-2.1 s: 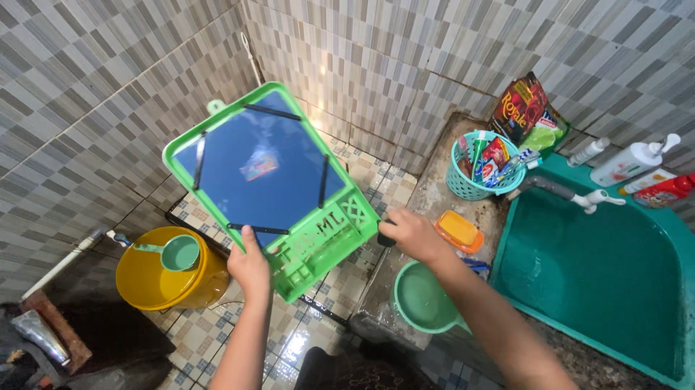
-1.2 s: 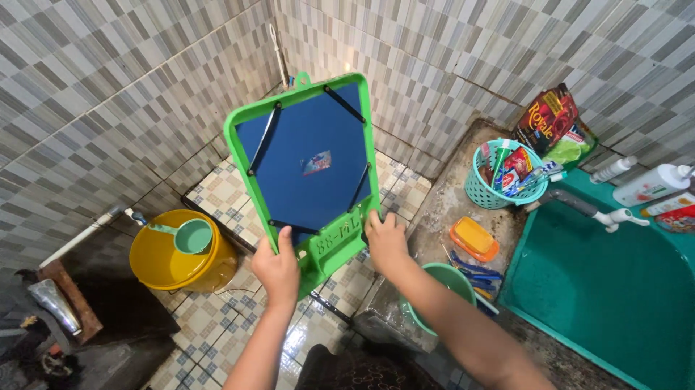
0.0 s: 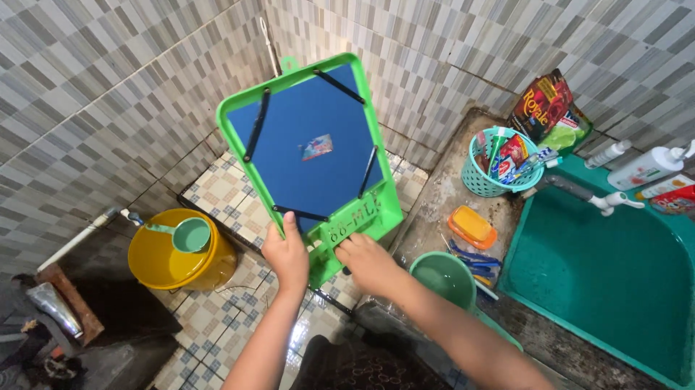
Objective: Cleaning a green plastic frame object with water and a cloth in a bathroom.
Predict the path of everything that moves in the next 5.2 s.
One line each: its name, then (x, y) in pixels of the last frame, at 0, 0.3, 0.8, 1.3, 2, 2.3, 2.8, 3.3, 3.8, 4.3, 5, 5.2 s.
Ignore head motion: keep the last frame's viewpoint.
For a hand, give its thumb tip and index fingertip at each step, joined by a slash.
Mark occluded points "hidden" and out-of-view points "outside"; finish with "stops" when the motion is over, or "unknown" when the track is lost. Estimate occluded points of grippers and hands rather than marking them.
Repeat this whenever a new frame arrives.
green plastic framed mirror with shelf: (315, 169) (313, 172) (305, 165) (293, 165) (314, 169) (312, 168) (329, 172) (318, 165) (319, 172) (297, 152) (279, 156) (283, 155)
black cloth: hidden hidden hidden hidden (351, 257) (346, 231) hidden hidden hidden (432, 259) (429, 287) (434, 286)
left hand: (290, 215)/(294, 230) (285, 216)/(289, 229) (279, 215)/(285, 229) (271, 215)/(277, 231) (284, 207)/(283, 215) (283, 206)/(284, 220) (296, 210)/(292, 220) (287, 208)/(285, 207) (289, 210)/(290, 220) (271, 198)/(276, 210) (242, 208)/(266, 205) (249, 208)/(274, 212)
right hand: (353, 269)/(339, 256) (363, 255)/(352, 246) (350, 260)/(333, 248) (353, 259)/(334, 244) (358, 265)/(344, 246) (359, 260)/(345, 242) (351, 250)/(344, 235) (351, 245)/(348, 236) (362, 252)/(362, 251) (421, 264)/(438, 257) (430, 297)/(437, 294) (431, 293)/(439, 292)

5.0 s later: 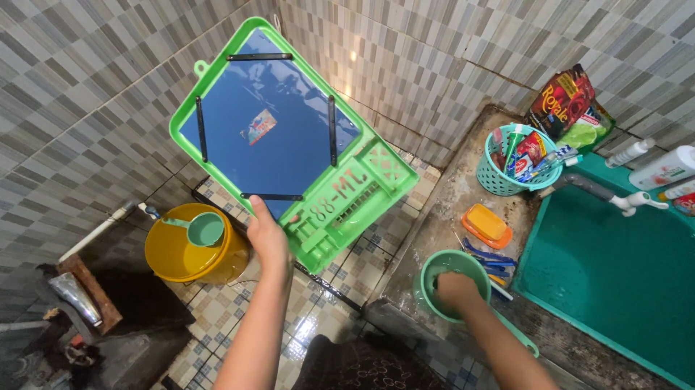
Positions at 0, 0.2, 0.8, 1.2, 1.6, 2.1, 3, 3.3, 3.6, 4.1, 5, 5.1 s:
green plastic framed mirror with shelf: (289, 147) (293, 147) (325, 142) (334, 143) (313, 139) (339, 139) (376, 150) (373, 149) (364, 148) (346, 148) (334, 147) (338, 146)
black cloth: (437, 283) (441, 283) (339, 254) (378, 250) (421, 246) (469, 245) (493, 232) (470, 242) (443, 259) (415, 256) (381, 271) (368, 245)
left hand: (251, 199)/(274, 196) (258, 200)/(283, 204) (298, 194)/(312, 202) (307, 194)/(317, 200) (290, 191)/(299, 200) (308, 187)/(315, 198) (349, 201)/(350, 202) (350, 202)/(353, 213) (342, 203)/(347, 215) (327, 203)/(332, 209) (318, 203)/(324, 207) (321, 200)/(327, 205)
right hand: (437, 293)/(444, 290) (439, 289)/(446, 289) (350, 256)/(341, 243) (363, 254)/(360, 248) (422, 247)/(423, 223) (475, 245)/(473, 231) (504, 211)/(493, 198) (472, 224)/(478, 227) (437, 243)/(438, 231) (402, 234)/(406, 237) (366, 256)/(355, 234) (367, 257)/(360, 234)

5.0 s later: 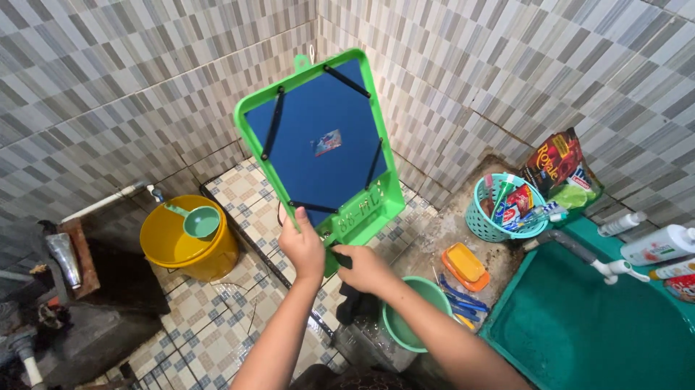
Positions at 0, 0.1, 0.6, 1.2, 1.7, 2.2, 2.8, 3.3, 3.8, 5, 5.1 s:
green plastic framed mirror with shelf: (325, 161) (328, 161) (316, 160) (312, 159) (323, 150) (334, 160) (329, 159) (326, 159) (325, 157) (336, 150) (337, 149)
black cloth: (350, 288) (343, 261) (347, 251) (356, 265) (343, 239) (349, 261) (349, 263) (354, 263) (375, 269) (368, 251) (378, 250)
left hand: (299, 208)/(306, 214) (302, 205)/(309, 213) (293, 204)/(303, 212) (291, 204)/(303, 216) (301, 197)/(313, 210) (307, 203)/(318, 217) (302, 203)/(313, 217) (299, 203)/(310, 212) (302, 205)/(316, 219) (312, 200)/(323, 204) (312, 199)/(324, 212)
right hand: (338, 270)/(333, 248) (339, 272)/(338, 249) (351, 261)/(345, 253) (352, 262)/(349, 248) (353, 253)/(347, 232) (368, 281)/(349, 252) (353, 278)/(350, 261) (359, 275)/(349, 256) (375, 275)/(365, 256) (379, 262)/(388, 257) (377, 261)/(396, 258)

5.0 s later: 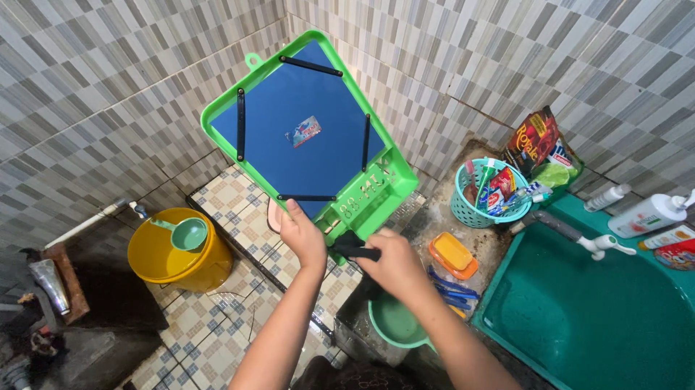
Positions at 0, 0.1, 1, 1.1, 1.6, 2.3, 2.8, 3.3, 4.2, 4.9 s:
green plastic framed mirror with shelf: (311, 149) (312, 149) (334, 155) (331, 158) (328, 156) (289, 144) (341, 159) (288, 180) (327, 187) (335, 183)
black cloth: (352, 248) (361, 247) (342, 261) (340, 262) (345, 256) (353, 248) (378, 273) (401, 296) (377, 238) (358, 245)
left hand: (290, 203)/(303, 205) (291, 202)/(305, 213) (305, 205)/(317, 219) (307, 207)/(318, 219) (302, 206)/(313, 221) (277, 200)/(295, 211) (315, 207)/(321, 217) (265, 221)/(287, 232) (303, 225)/(324, 227) (311, 219)/(327, 228)
right hand: (363, 258)/(372, 252) (360, 257)/(379, 253) (350, 279)/(351, 271) (349, 277)/(348, 272) (344, 273)/(347, 271) (351, 262)/(351, 250) (352, 266)/(352, 267) (393, 291)/(398, 282) (382, 231)/(375, 224) (368, 269)/(356, 245)

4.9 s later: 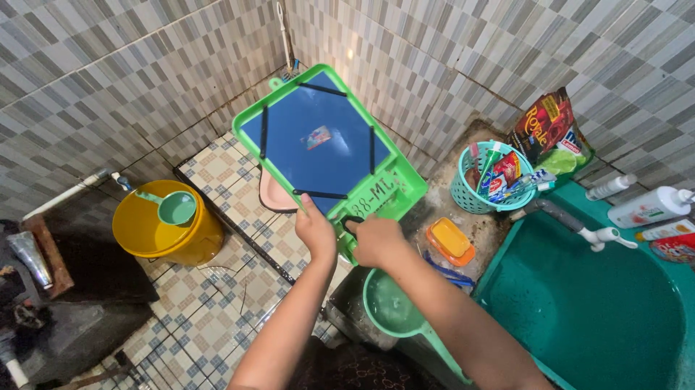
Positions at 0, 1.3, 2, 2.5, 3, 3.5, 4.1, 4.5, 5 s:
green plastic framed mirror with shelf: (328, 158) (324, 145) (319, 145) (314, 146) (306, 136) (300, 124) (305, 127) (311, 130) (316, 135)
black cloth: (351, 224) (331, 220) (323, 231) (324, 233) (328, 239) (343, 235) (344, 223) (337, 229) (324, 239)
left hand: (302, 196)/(319, 205) (292, 190)/(312, 196) (278, 196)/(302, 190) (280, 199)/(303, 194) (277, 195)/(301, 196) (275, 189)/(292, 198) (281, 190)/(298, 200) (286, 189)/(302, 205) (290, 189)/(304, 207)
right hand: (360, 249)/(348, 224) (338, 235)/(338, 225) (334, 250)/(319, 239) (331, 247)/(327, 242) (335, 259)/(332, 247) (349, 249)/(337, 238) (349, 231)/(344, 223) (343, 245)/(330, 231) (337, 254)/(343, 243)

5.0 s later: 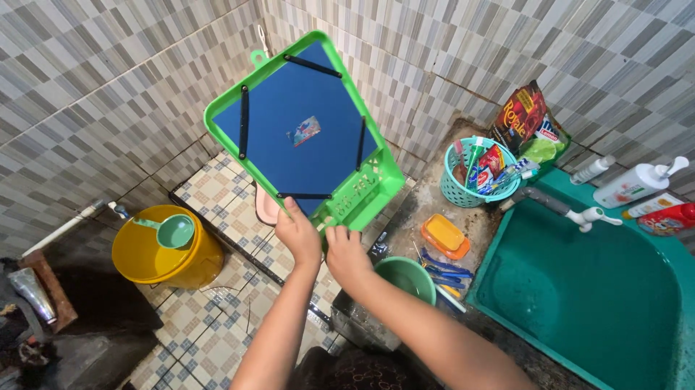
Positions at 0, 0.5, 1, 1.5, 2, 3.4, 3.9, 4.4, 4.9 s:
green plastic framed mirror with shelf: (308, 145) (312, 147) (353, 120) (390, 118) (337, 123) (301, 187) (292, 187) (287, 189) (300, 192)
black cloth: (325, 245) (368, 258) (409, 270) (388, 291) (385, 309) (344, 269) (321, 270) (315, 275) hidden
left hand: (288, 198)/(303, 215) (288, 197)/(299, 212) (292, 176)/(289, 177) (341, 143)/(326, 143) (298, 164)/(291, 171) (265, 221)/(275, 223) (259, 223)/(268, 230) (253, 225)/(263, 234) (264, 224)/(268, 234)
right hand: (339, 258)/(344, 247) (344, 252)/(340, 241) (408, 280)/(407, 267) (398, 296)/(395, 294) (387, 315)/(383, 299) (357, 279)/(348, 261) (331, 300)/(313, 271) (323, 296)/(309, 277) (337, 276)/(338, 269)

